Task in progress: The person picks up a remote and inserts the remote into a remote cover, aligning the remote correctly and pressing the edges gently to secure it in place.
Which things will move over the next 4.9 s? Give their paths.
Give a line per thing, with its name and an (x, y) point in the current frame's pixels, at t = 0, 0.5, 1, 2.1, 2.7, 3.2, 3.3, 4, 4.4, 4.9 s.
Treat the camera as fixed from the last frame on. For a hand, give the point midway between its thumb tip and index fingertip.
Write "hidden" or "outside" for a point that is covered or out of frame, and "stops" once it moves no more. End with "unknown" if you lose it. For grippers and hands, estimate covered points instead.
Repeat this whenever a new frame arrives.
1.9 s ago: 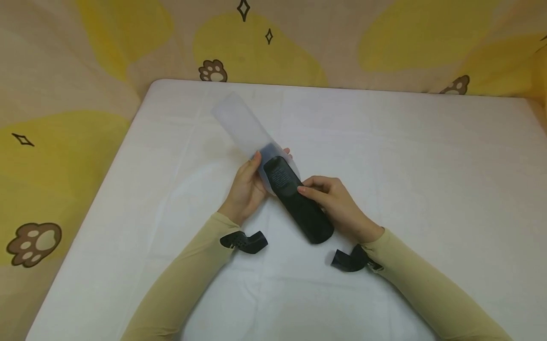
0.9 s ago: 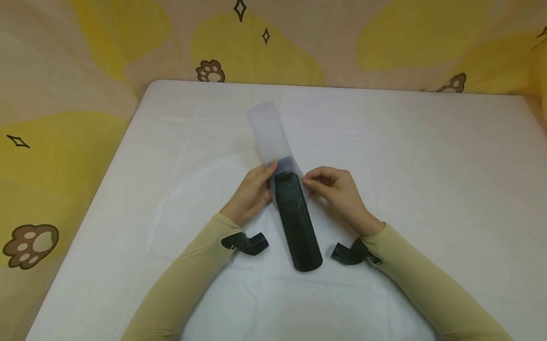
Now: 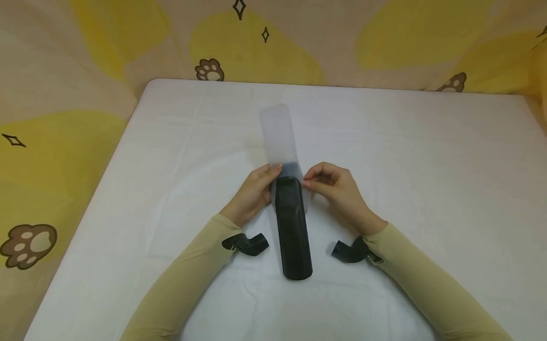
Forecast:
black remote control: (292, 222) (293, 223) (292, 223) (288, 189) (287, 188) (287, 186) (287, 186) (282, 182) (277, 179) (278, 179)
translucent remote cover: (283, 157) (284, 159) (284, 159) (253, 138) (258, 139) (261, 139) (261, 140) (258, 136) (252, 133) (256, 133)
left hand: (281, 169) (283, 171) (282, 171) (256, 151) (261, 152) (265, 153) (265, 153) (261, 153) (253, 152) (259, 152)
right hand: (301, 183) (301, 183) (301, 183) (295, 197) (294, 198) (294, 197) (294, 196) (291, 195) (288, 204) (289, 205)

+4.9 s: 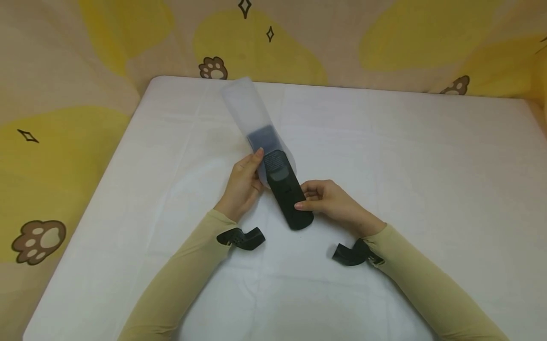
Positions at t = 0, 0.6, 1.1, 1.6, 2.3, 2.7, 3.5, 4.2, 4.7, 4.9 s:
left hand: (263, 151) (267, 154) (268, 155) (269, 156) (271, 158) (272, 160) (264, 155) stops

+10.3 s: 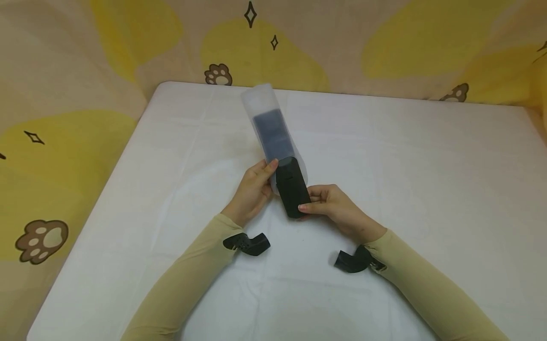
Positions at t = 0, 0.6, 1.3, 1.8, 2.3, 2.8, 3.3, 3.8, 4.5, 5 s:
left hand: (279, 160) (280, 163) (273, 159) (269, 152) (274, 154) (276, 154) (278, 156) (278, 156) (280, 159) (284, 161)

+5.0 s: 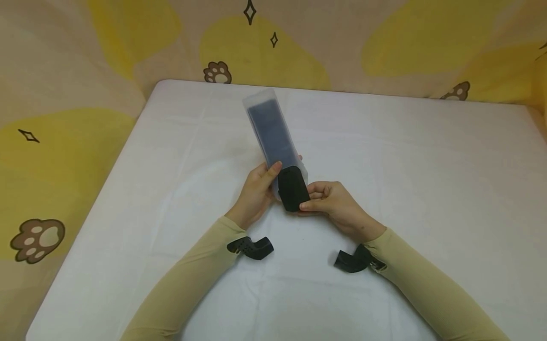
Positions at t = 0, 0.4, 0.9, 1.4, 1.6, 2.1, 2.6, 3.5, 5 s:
translucent remote cover: (275, 146) (276, 147) (278, 147) (278, 149) (279, 149) (280, 152) (280, 152) (280, 153) (278, 156)

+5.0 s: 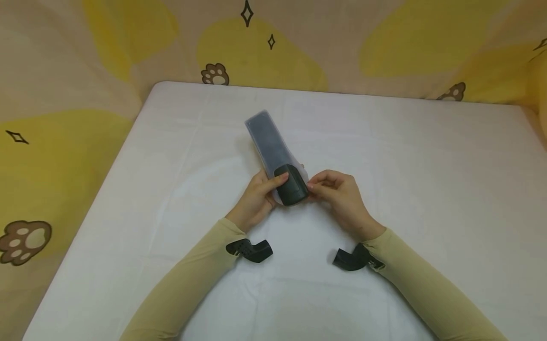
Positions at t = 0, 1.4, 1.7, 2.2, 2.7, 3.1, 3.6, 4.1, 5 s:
right hand: (305, 186) (304, 189) (304, 188) (304, 193) (305, 191) (304, 196) (302, 198) (302, 197) (298, 193)

